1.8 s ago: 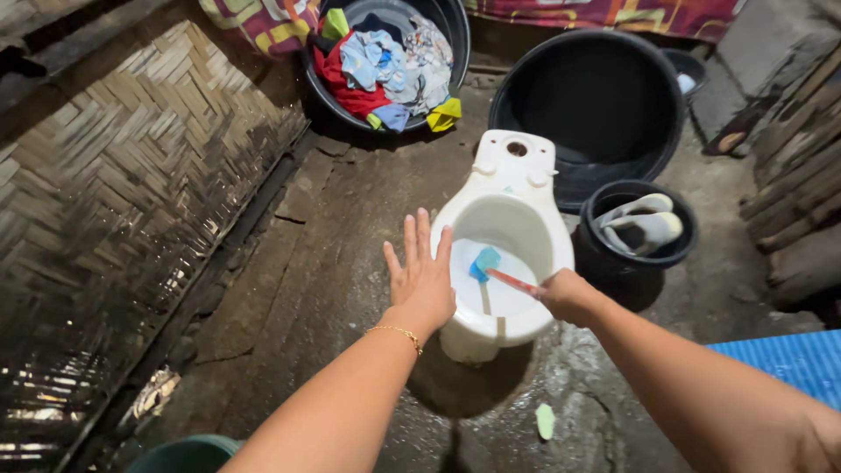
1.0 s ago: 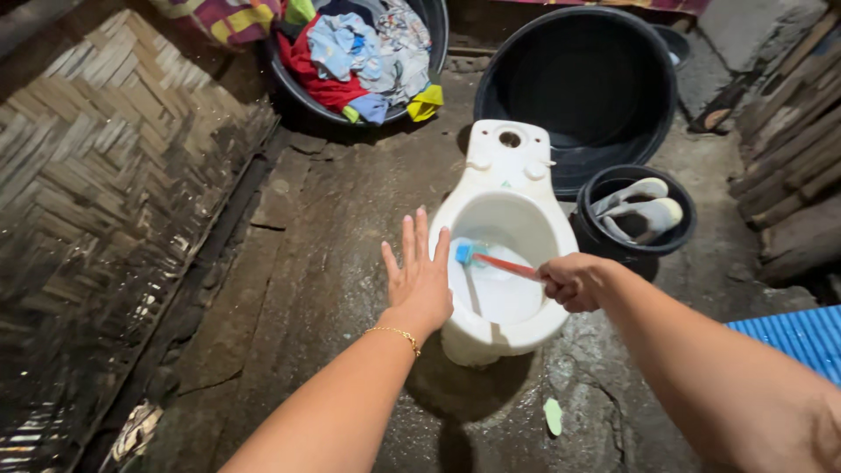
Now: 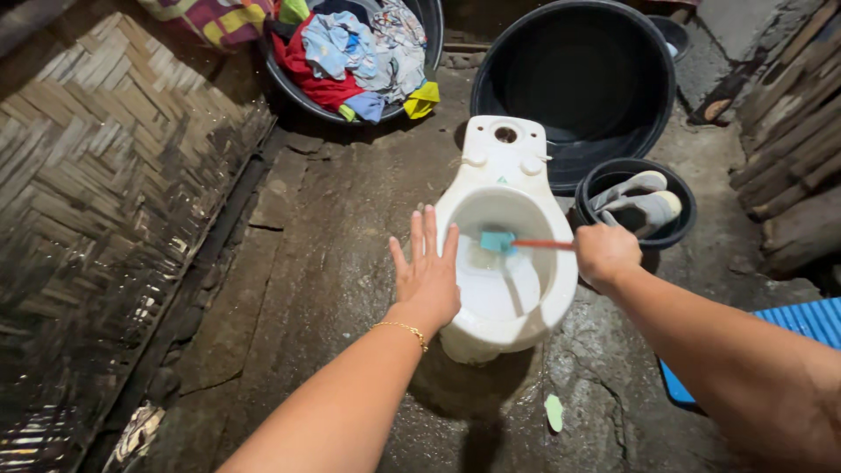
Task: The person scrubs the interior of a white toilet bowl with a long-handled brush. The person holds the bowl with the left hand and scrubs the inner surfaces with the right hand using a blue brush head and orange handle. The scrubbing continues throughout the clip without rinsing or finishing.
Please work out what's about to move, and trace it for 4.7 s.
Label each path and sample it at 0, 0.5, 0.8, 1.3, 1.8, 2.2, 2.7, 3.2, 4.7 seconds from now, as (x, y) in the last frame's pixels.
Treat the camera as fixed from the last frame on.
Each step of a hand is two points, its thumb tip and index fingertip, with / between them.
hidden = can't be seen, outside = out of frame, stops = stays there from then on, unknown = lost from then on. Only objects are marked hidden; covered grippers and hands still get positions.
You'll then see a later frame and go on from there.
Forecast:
toilet brush with blue head and orange handle: (536, 244) (517, 270) (537, 276) (556, 290) (560, 313) (555, 303) (546, 301) (542, 290) (536, 297)
left hand: (448, 289)/(450, 225) (454, 289)/(457, 224) (453, 295)/(462, 229) (469, 310)/(478, 241) (502, 328)/(496, 255) (516, 349)/(505, 272) (504, 351)/(489, 281) (508, 360)/(483, 288) (430, 307)/(440, 235)
right hand: (579, 253)/(582, 251) (560, 274)/(569, 278) (576, 284)/(577, 277) (583, 295)/(601, 293) (620, 317)/(643, 331) (595, 296)/(594, 308) (597, 296)/(581, 294) (593, 294)/(578, 293) (547, 317)/(542, 299)

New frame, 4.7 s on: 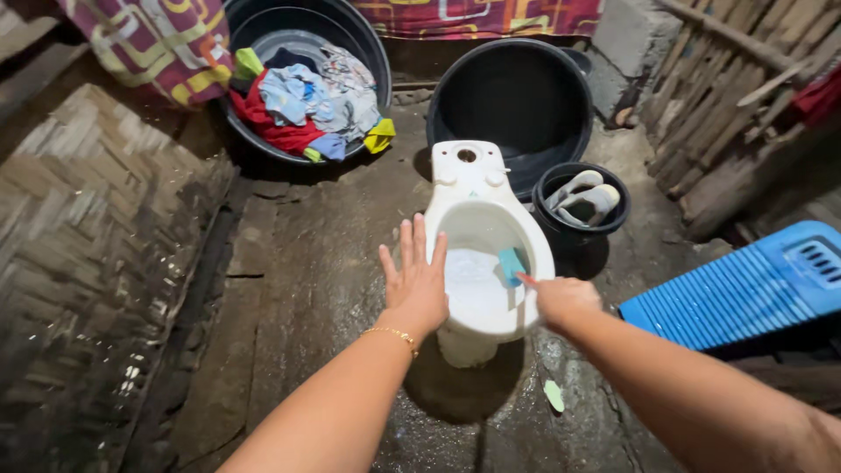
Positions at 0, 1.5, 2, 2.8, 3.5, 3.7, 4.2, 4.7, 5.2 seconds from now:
toilet brush with blue head and orange handle: (526, 279) (534, 282) (514, 291) (513, 269) (487, 238) (480, 258) (518, 273) (507, 229) (495, 256)
left hand: (440, 298)/(438, 233) (442, 292)/(450, 232) (444, 295)/(444, 233) (431, 274)/(435, 215) (406, 262)/(413, 209) (409, 258)/(420, 204) (427, 264)/(434, 208) (425, 266)/(437, 211) (433, 263)/(440, 207)
right hand: (539, 292)/(531, 280) (566, 306)/(570, 300) (544, 309)/(550, 301) (539, 292)/(546, 291) (511, 238)/(498, 241) (503, 269)/(504, 278) (550, 290)/(562, 287) (522, 236)/(519, 237) (532, 269)/(526, 260)

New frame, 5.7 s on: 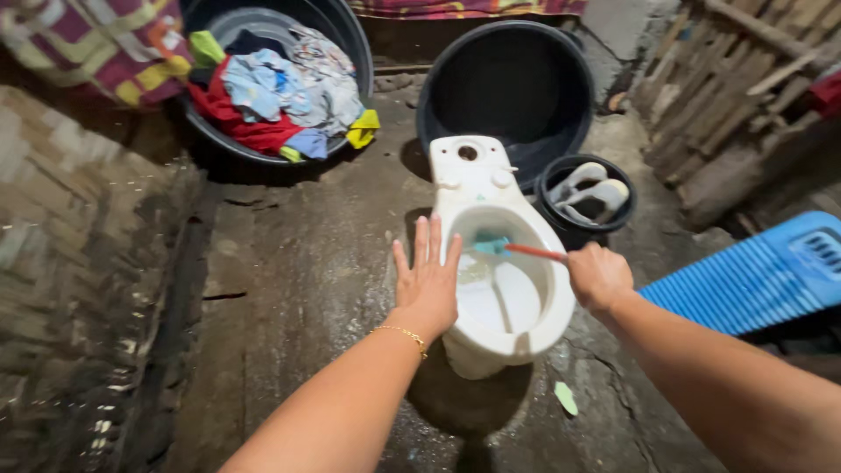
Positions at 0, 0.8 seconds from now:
toilet brush with blue head and orange handle: (528, 251) (557, 288)
left hand: (439, 294)/(455, 234) (466, 301)/(482, 238)
right hand: (578, 269)/(572, 266) (599, 302)/(606, 297)

